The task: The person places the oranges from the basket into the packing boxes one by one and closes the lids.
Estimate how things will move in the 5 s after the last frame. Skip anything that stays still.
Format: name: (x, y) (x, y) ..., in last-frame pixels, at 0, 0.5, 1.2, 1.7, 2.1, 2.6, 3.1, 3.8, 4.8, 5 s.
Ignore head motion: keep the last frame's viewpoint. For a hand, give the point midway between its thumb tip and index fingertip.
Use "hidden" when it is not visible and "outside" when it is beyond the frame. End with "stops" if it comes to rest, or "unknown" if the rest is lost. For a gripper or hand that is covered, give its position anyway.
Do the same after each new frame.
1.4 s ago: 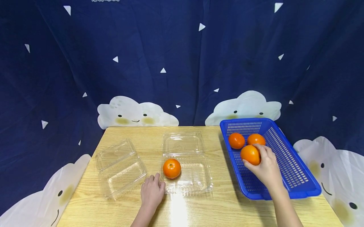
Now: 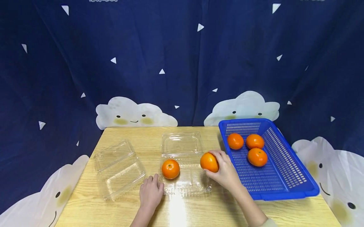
orange: (210, 163) (197, 169) (187, 177) (184, 180) stops
right hand: (208, 162) (196, 168) (185, 174) (182, 178) (180, 179) (179, 179) (179, 179) (180, 179) (202, 160) (210, 156)

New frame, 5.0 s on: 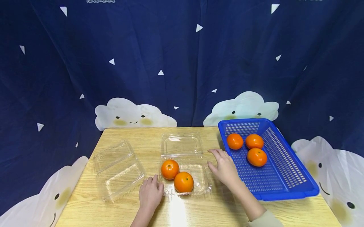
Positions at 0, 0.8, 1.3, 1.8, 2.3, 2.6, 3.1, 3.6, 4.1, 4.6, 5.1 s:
orange: (257, 158) (257, 158) (255, 155) (255, 156) (255, 156) (255, 156) (254, 158) (254, 160) (254, 159) (251, 152) (244, 147)
right hand: (210, 156) (241, 149) (252, 151) (255, 152) (254, 154) (253, 155) (253, 157) (253, 158) (254, 157) (251, 150) (243, 146)

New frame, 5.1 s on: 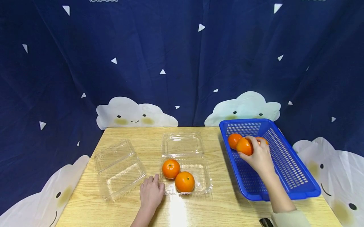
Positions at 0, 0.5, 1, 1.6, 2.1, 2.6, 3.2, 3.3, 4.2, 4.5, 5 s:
orange: (245, 147) (232, 146) (216, 151) (204, 158) (199, 162) (198, 165) (196, 166) stops
right hand: (245, 146) (232, 145) (215, 151) (203, 159) (196, 163) (196, 167) (194, 168) (194, 168) (193, 169) (193, 169) (193, 163)

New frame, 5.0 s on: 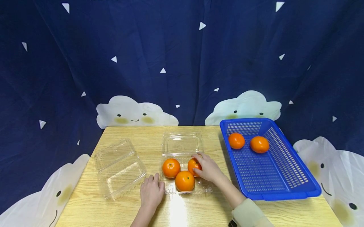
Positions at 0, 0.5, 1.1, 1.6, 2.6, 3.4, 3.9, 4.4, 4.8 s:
right hand: (194, 162) (202, 149) (206, 148) (205, 149) (204, 145) (204, 138) (204, 133) (205, 129) (207, 132)

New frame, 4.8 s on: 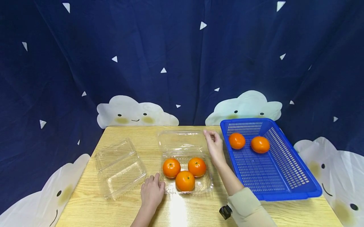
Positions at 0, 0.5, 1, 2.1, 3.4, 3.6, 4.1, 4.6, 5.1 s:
clear plastic clamshell box: (185, 163) (185, 165) (185, 167) (186, 171) stops
left hand: (162, 180) (162, 179) (162, 179) (162, 176) (164, 171) (165, 173) (166, 177) (167, 180) (167, 181)
right hand: (207, 132) (208, 136) (209, 143) (211, 158) (210, 171) (209, 173) (207, 179) (206, 182) (205, 183)

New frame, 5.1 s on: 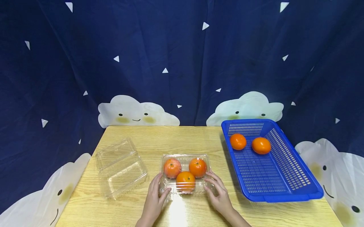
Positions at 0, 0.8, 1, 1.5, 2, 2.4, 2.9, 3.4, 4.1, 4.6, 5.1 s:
left hand: (168, 181) (163, 182) (162, 182) (163, 189) (163, 193) (163, 193) (162, 193) (162, 191) (165, 181) (171, 182) (173, 183)
right hand: (206, 184) (213, 180) (214, 182) (211, 190) (211, 192) (212, 192) (212, 192) (213, 190) (210, 180) (204, 181) (202, 183)

